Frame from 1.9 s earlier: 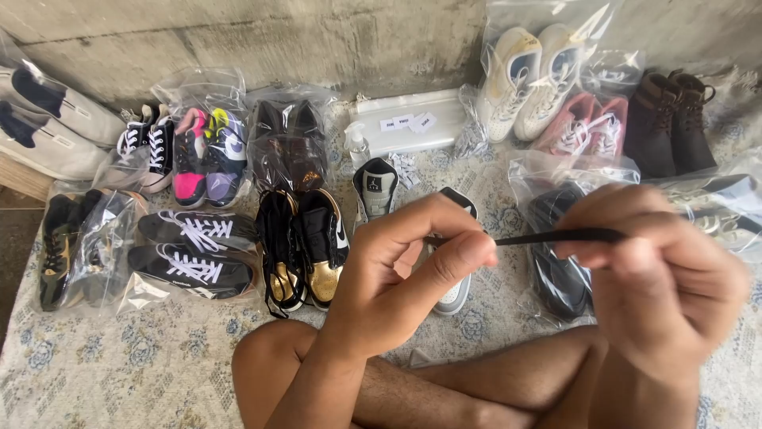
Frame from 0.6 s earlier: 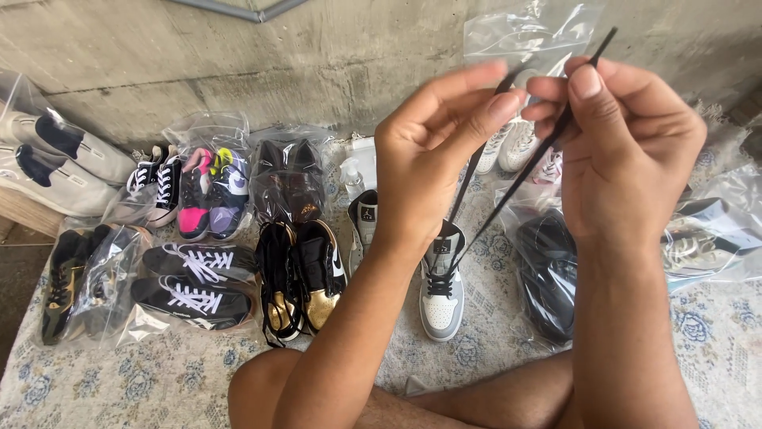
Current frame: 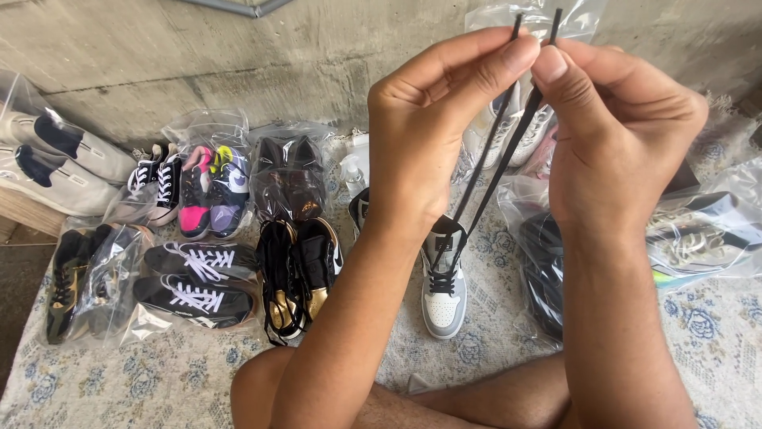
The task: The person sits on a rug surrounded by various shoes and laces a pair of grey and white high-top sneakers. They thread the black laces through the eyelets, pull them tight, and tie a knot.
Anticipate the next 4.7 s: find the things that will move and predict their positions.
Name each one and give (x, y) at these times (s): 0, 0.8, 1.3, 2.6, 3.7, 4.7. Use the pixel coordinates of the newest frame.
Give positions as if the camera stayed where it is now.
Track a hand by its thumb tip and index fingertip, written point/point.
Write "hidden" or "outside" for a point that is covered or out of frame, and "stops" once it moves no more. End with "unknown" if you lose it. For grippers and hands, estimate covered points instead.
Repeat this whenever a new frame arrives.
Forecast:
black shoelace: (491, 185) (473, 173) (491, 186) (444, 317) (438, 334) (440, 292)
grey and white high-top sneaker: (443, 281) (443, 281) (443, 281) (443, 281) (443, 281) (439, 266)
left hand: (515, 72)/(509, 39) (515, 60)/(512, 37) (486, 263)/(498, 246) (411, 341)/(418, 338) (420, 364)/(410, 353) (439, 310)/(441, 316)
right hand: (544, 67)/(561, 52) (524, 62)/(521, 51) (556, 50)/(544, 53) (507, 272)/(505, 277) (514, 290)/(509, 292) (441, 297)/(442, 301)

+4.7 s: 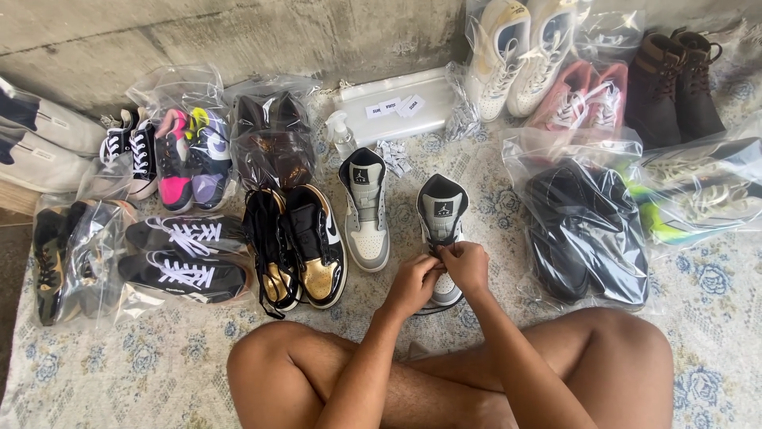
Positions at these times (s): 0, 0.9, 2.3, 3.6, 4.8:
left hand: (442, 267)/(444, 273) (426, 273)/(417, 266) (436, 259)/(423, 246) (437, 268)/(434, 272) (156, 405)/(199, 399)
right hand: (443, 251)/(445, 255) (457, 263)/(474, 249) (475, 252)/(475, 245) (470, 253)/(463, 264) (727, 396)/(753, 402)

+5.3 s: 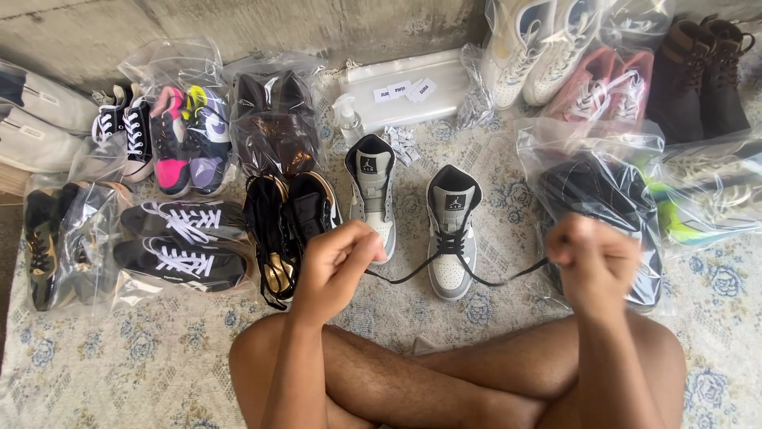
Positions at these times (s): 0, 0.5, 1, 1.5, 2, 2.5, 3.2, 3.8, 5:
black shoelace: (450, 247) (448, 246) (453, 243) (452, 244) (463, 265) (453, 246) (453, 244) (468, 253) (446, 241)
left hand: (378, 242)/(383, 260) (412, 262)/(421, 253) (436, 254)/(426, 247) (441, 255)/(434, 254) (462, 265)/(462, 237) (523, 287)/(523, 253) (480, 266)/(490, 249) (466, 237)/(466, 239) (378, 215)/(381, 213)
right hand: (574, 228)/(570, 267) (479, 259)/(470, 241) (487, 259)/(485, 245) (461, 261)/(469, 256) (476, 252)/(467, 244) (533, 243)/(524, 221) (521, 244)/(505, 222) (486, 262)/(487, 234) (542, 279)/(538, 282)

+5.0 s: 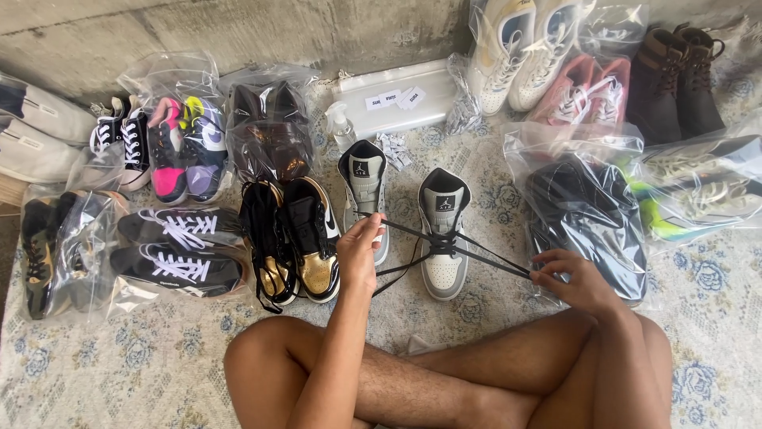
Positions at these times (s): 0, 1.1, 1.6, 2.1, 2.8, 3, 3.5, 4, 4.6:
black shoelace: (443, 243) (465, 250) (453, 245) (449, 245) (449, 247) (448, 245) (449, 246) (446, 245) (440, 240)
grey and white high-top sneaker: (443, 236) (443, 236) (454, 232) (459, 228) (457, 230) (457, 230) (450, 230) stops
left hand: (377, 218)/(380, 216) (452, 234)/(441, 216) (452, 211)/(447, 204) (460, 201)/(454, 201) (464, 205)/(459, 202) (464, 202)/(459, 195) (441, 237)/(440, 231) (439, 230)/(438, 232) (395, 215)/(399, 214)
right hand: (538, 280)/(534, 283) (523, 229)/(518, 228) (472, 236)/(470, 235) (465, 236)/(464, 233) (456, 235)/(453, 233) stops

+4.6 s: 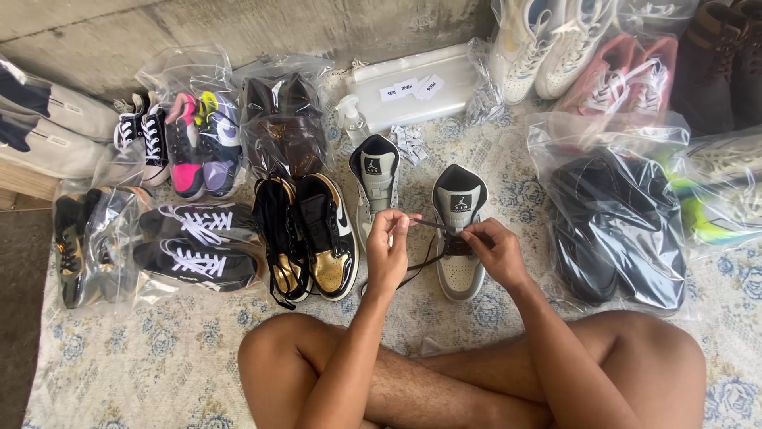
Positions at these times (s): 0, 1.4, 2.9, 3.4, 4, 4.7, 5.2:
black shoelace: (452, 242) (423, 228) (352, 231) (366, 236) (448, 249) (448, 257) (469, 275)
left hand: (403, 218)/(407, 216) (233, 186)/(236, 183) outside (31, 222)/(24, 218) (295, 169)/(298, 169) (415, 228)/(402, 209) (478, 260)/(481, 249)
right hand: (465, 236)/(466, 234) (472, 238)/(473, 238) (468, 239)/(472, 231) (448, 252)/(445, 242) (500, 290)/(494, 293) (494, 274)/(489, 297) (486, 258)/(483, 278)

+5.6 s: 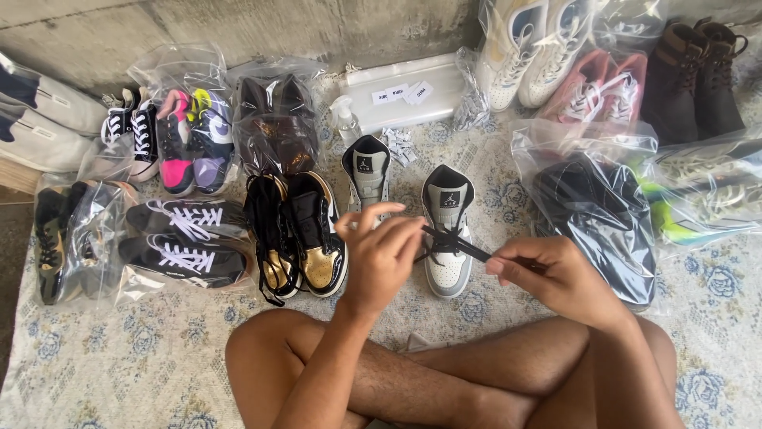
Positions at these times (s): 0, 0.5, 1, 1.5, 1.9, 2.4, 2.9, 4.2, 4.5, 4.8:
black shoelace: (448, 243) (446, 244) (451, 246) (451, 247) (452, 249) (453, 249) (456, 249) (446, 257) stops
left hand: (418, 222)/(425, 220) (408, 229)/(407, 235) (412, 238)/(417, 231) (404, 226)/(396, 218) (385, 217)/(379, 210) (394, 221)/(395, 213) (428, 234)/(418, 228) (439, 233)/(433, 226) (442, 234)/(435, 227) (447, 231)/(434, 225)
right hand: (501, 267)/(495, 281) (512, 285)/(506, 282) (502, 291)/(501, 284) (497, 297)/(498, 288) (497, 295)/(498, 287) (499, 295)/(501, 287) (501, 277)/(497, 266) (457, 236)/(450, 230) stops

